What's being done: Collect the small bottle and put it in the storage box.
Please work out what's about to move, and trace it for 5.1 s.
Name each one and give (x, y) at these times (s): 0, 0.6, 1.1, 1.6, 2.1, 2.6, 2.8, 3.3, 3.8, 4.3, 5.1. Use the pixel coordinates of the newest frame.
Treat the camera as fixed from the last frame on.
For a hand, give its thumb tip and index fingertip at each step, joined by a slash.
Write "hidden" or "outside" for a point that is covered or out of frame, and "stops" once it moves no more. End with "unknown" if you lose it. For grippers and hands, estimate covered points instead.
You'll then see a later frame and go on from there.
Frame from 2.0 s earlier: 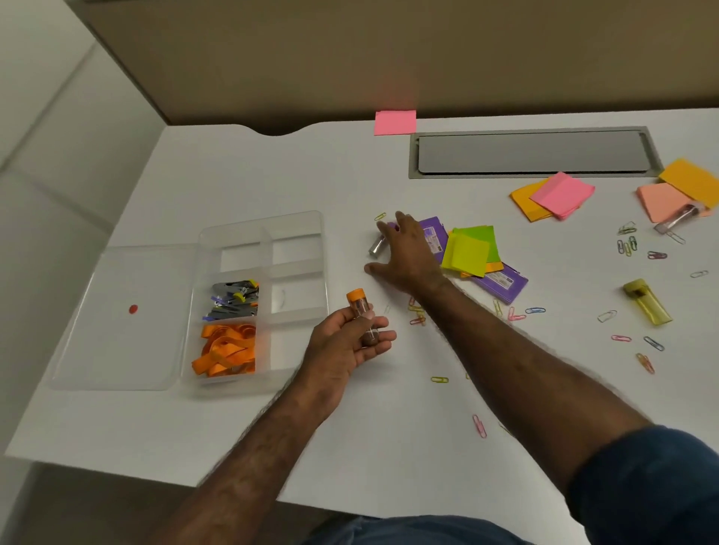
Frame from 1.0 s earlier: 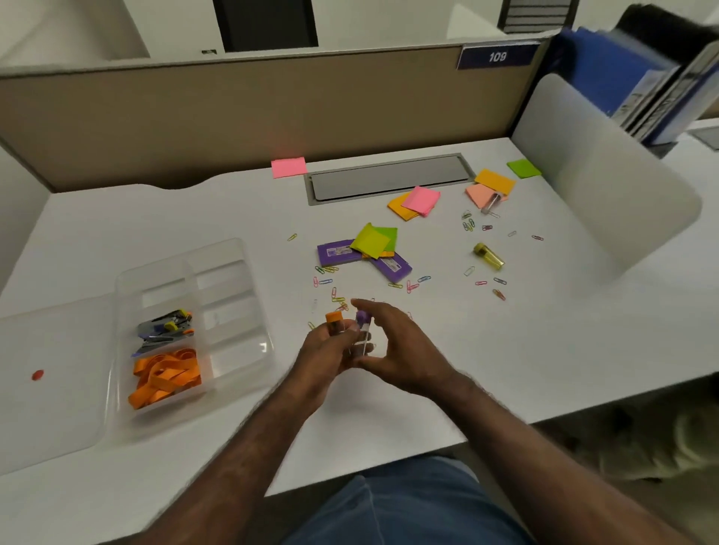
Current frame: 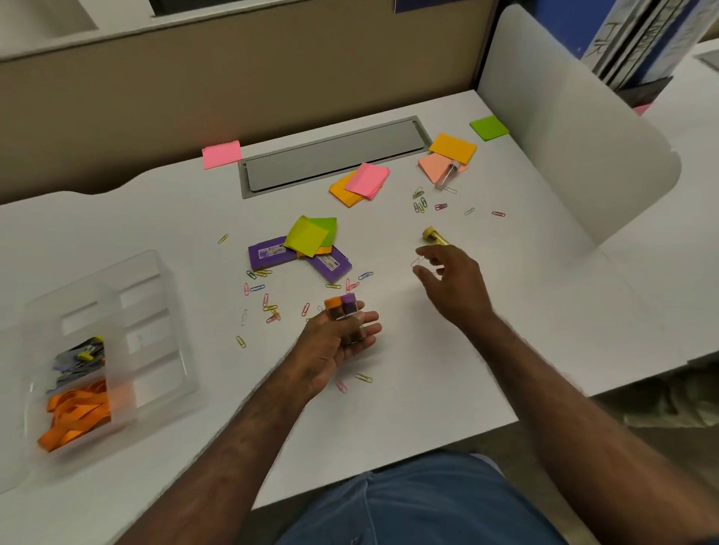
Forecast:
small bottle with orange cap: (336, 311) (368, 269) (374, 255) (355, 266) (330, 284) (282, 313) (246, 342) (164, 408) (95, 382) (41, 343) (66, 299)
small bottle with purple cap: (351, 310) (383, 267) (387, 251) (367, 262) (342, 277) (295, 304) (259, 332) (177, 394) (110, 370) (54, 334) (70, 293)
small yellow bottle: (436, 238) (428, 239) (407, 247) (387, 266) (361, 280) (314, 307) (278, 333) (190, 389) (126, 364) (72, 329) (85, 299)
small bottle with pale pink cap: (447, 175) (447, 175) (447, 175) (448, 173) (439, 186) (342, 281) (290, 321) (210, 379) (147, 357) (89, 326) (95, 301)
left hand: (361, 318)/(363, 307) (407, 263)/(399, 263) (415, 243)/(404, 242) (392, 257)/(387, 255) (366, 268)/(362, 270) (313, 302)/(312, 296) (272, 341)/(268, 324) (174, 417)/(174, 394) (106, 387)/(109, 368) (42, 344)/(49, 333) (43, 297)/(53, 305)
right hand: (416, 268)/(420, 251) (432, 244)/(438, 234) (416, 253)/(416, 245) (442, 172)/(463, 165) (432, 191)/(446, 174) (343, 280)/(340, 263) (288, 333)/(284, 311) (183, 411)/(189, 379) (122, 383)/(128, 354) (51, 344)/(68, 321) (60, 309)/(79, 288)

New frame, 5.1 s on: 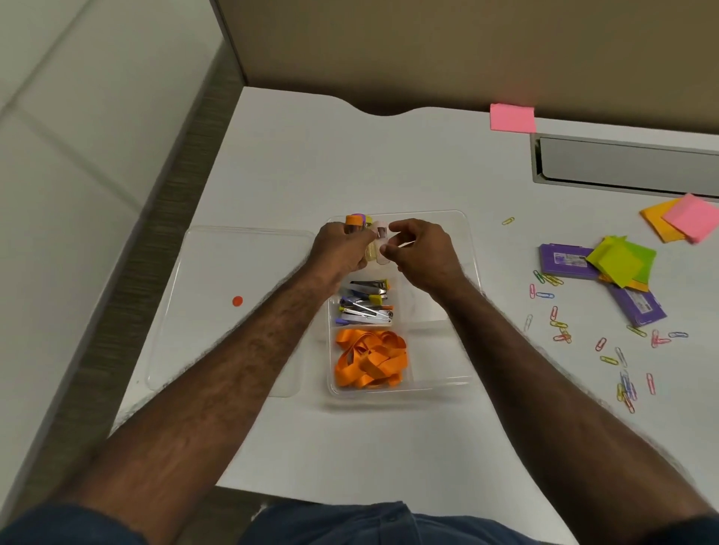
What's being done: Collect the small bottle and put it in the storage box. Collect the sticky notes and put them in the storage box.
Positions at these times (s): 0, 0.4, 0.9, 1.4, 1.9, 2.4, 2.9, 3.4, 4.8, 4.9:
small bottle with orange cap: (354, 226) (359, 249) stops
small bottle with purple cap: (362, 222) (376, 252) stops
small yellow bottle: (370, 234) (358, 242) (344, 252) stops
small bottle with pale pink cap: (382, 240) (389, 252) (389, 253) (390, 254) (390, 254) hidden hidden hidden hidden hidden
yellow sticky note pad: (617, 261) (617, 261) (617, 261) (617, 261) (612, 259) (603, 273) (617, 304) (581, 320) hidden hidden
green sticky note pad: (641, 262) (641, 262) (641, 262) (641, 262) (649, 253) (636, 262) (686, 290) (663, 299) (703, 349) (680, 356)
left hand: (372, 226)/(361, 234) (352, 222)/(345, 240) (424, 249)/(413, 239) (550, 292)/(539, 286) (611, 315)/(596, 311) (633, 311)/(622, 310) (650, 307)/(611, 303) (608, 323)/(594, 314) (683, 334)/(669, 334) (665, 346)/(649, 336)
right hand: (381, 245)/(393, 227) (392, 245)/(401, 230) (439, 270)/(445, 254) (561, 303)/(572, 290) (624, 278)/(646, 261) (623, 293)/(651, 263) (675, 313)/(672, 302) (660, 302)/(668, 279) (703, 357)/(699, 343) (694, 357)/(691, 345)

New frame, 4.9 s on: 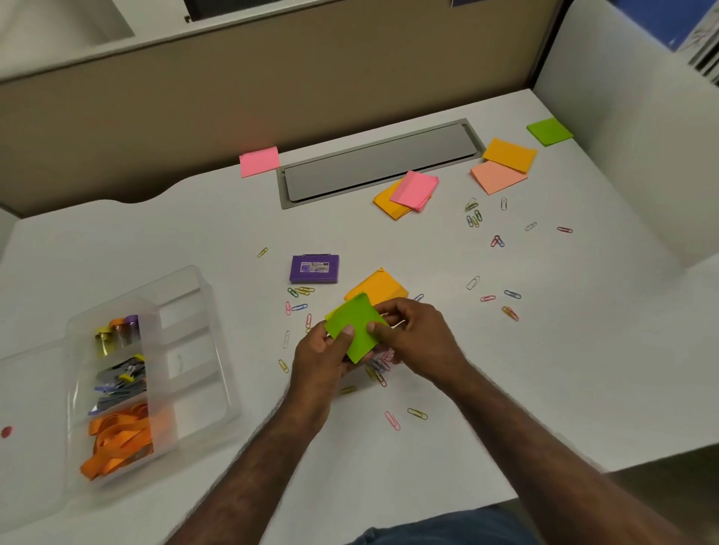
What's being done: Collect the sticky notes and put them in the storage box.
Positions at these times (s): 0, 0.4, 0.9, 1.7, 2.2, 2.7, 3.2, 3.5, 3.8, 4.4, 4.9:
green sticky note pad: (356, 327) (335, 347) (317, 360) (374, 381) (383, 322) (380, 283) (371, 305) (362, 302) (360, 305) (391, 303) (354, 319)
orange sticky note pad: (377, 289) (374, 296) (368, 300) (408, 373) (412, 316) (402, 280) (396, 302) (386, 299) (383, 301) (411, 339) (386, 351)
pink sticky note pad: (415, 191) (415, 191) (415, 191) (415, 191) (415, 191) (414, 189) (417, 238) (416, 264) (433, 269) (422, 303) (381, 317)
orange sticky note pad: (390, 202) (390, 202) (390, 202) (390, 202) (390, 202) (390, 202) (401, 254) (399, 265) (408, 268) (408, 268) (401, 279)
left hand: (348, 322)/(349, 316) (328, 347)/(322, 336) (309, 360)/(307, 347) (389, 368)/(380, 346) (396, 309)/(385, 302) (390, 274)/(382, 274) (384, 298)/(375, 298) (375, 295)/(370, 294) (373, 297)/(368, 293) (412, 296)/(411, 293) (373, 312)/(361, 310)
right hand: (373, 322)/(376, 312) (375, 300)/(399, 267) (394, 292)/(388, 278) (404, 351)/(403, 326) (443, 265)/(448, 252) (413, 191)/(432, 171) (422, 254)/(425, 212) (429, 276)/(426, 238) (458, 261)/(450, 251) (430, 272)/(423, 264) (420, 288)/(397, 257)

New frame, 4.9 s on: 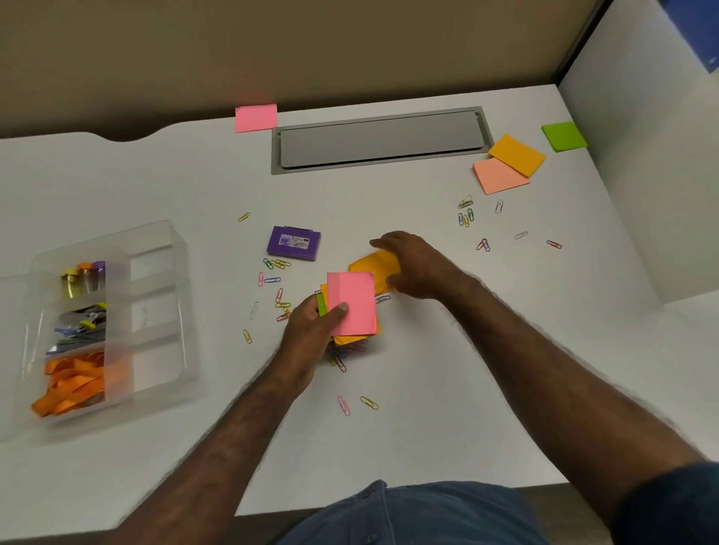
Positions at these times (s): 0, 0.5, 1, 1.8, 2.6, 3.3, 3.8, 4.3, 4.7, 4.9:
green sticky note pad: (321, 303) (317, 304) (302, 317) hidden hidden hidden hidden hidden hidden hidden
orange sticky note pad: (349, 338) (344, 339) (333, 356) hidden hidden hidden hidden hidden hidden hidden
pink sticky note pad: (352, 303) (347, 302) (336, 318) (346, 340) (414, 258) (425, 231) (426, 235) (439, 240) hidden hidden
orange sticky note pad: (375, 270) (393, 285) (393, 291) (375, 365) (416, 296) (438, 258) (439, 264) (454, 271) hidden hidden
orange sticky note pad: (517, 155) (517, 155) (517, 155) (517, 155) (517, 155) (516, 151) (527, 183) (521, 228) (454, 272) (443, 275)
left hand: (342, 299)/(331, 294) (337, 299)/(329, 295) (325, 318)/(322, 308) (346, 343)/(338, 323) (411, 282)/(388, 272) (427, 248)/(410, 251) (431, 254)/(411, 256) (441, 258)/(426, 260) (455, 266)/(438, 266) (444, 269)/(425, 269)
right hand: (395, 281)/(378, 245) (399, 299)/(410, 263) (405, 300)/(410, 273) (384, 363)/(406, 342) (430, 285)/(445, 256) (525, 160)/(548, 138) (529, 201)/(548, 193) (541, 244)/(530, 245) (478, 278)/(478, 277) (495, 241)/(500, 241)

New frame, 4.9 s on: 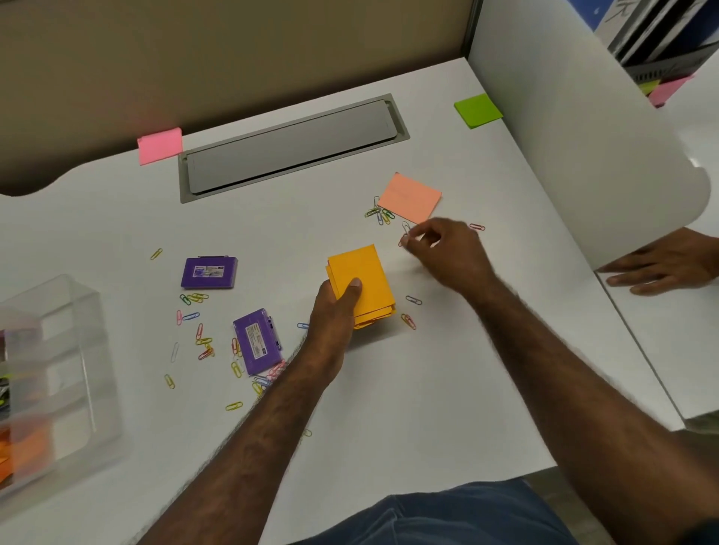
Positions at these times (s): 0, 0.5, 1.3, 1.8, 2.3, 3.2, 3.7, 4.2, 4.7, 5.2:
orange sticky note pad: (361, 281) (346, 285) (345, 259) (369, 251) (354, 250) (301, 287) (252, 326) (210, 363) (191, 374) (111, 375)
peach sticky note pad: (410, 198) (408, 199) (377, 262) (360, 275) (344, 275) (290, 320) (235, 366) (187, 407) (166, 420) (110, 389)
green sticky note pad: (477, 110) (477, 110) (477, 110) (477, 110) (461, 129) (407, 238) (357, 288) (351, 299) (245, 344) (166, 388)
left hand: (354, 277)/(342, 278) (338, 280)/(327, 281) (361, 256)/(355, 262) (352, 268)/(345, 265) (334, 269)/(331, 267) (281, 314)/(278, 309) (223, 359)/(226, 349) (174, 400)/(182, 377) (153, 413)/(163, 389) (96, 399)/(134, 380)
right hand: (403, 238)/(411, 236) (415, 216)/(435, 187) (377, 276)/(394, 263) (435, 154)/(451, 137) (444, 166)/(463, 158) (411, 250)/(424, 225) (381, 270)/(365, 260) (340, 322)/(359, 284) (237, 348)/(231, 344) (165, 381)/(176, 367)

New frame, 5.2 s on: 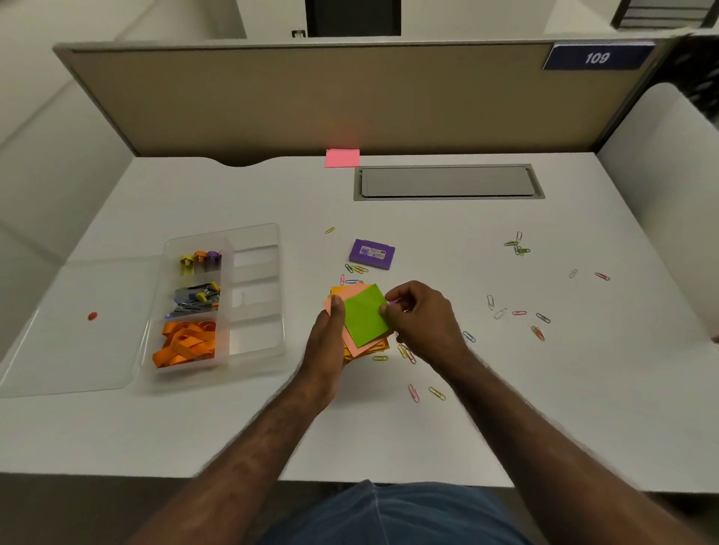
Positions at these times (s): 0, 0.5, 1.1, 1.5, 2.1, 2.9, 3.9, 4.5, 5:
orange sticky note pad: (338, 291) (366, 285) (313, 245) (285, 223) (299, 210) (310, 201) (342, 243) hidden hidden
peach sticky note pad: (348, 297) (342, 291) (309, 267) (292, 228) (280, 216) (289, 206) (350, 250) hidden hidden
green sticky note pad: (367, 315) (357, 311) (317, 278) (289, 233) (270, 212) (278, 201) (352, 262) (375, 278) hidden
pink sticky note pad: (343, 157) (343, 157) (343, 157) (343, 157) (342, 157) (331, 161) (398, 266) (389, 297) (373, 303)
left hand: (340, 299)/(352, 300) (348, 304)/(341, 297) (332, 268)/(324, 264) (296, 232)/(291, 230) (284, 219)/(282, 219) (290, 209)/(292, 211) (356, 255)/(352, 255) (382, 269)/(379, 265) (374, 273)/(366, 272)
right hand: (384, 304)/(390, 297) (351, 318)/(364, 291) (317, 318)/(312, 249) (300, 205)/(306, 176) (336, 157)/(362, 160) (336, 163)/(342, 164) (401, 229)/(389, 231) (398, 261)/(398, 237) (390, 256)/(389, 243)

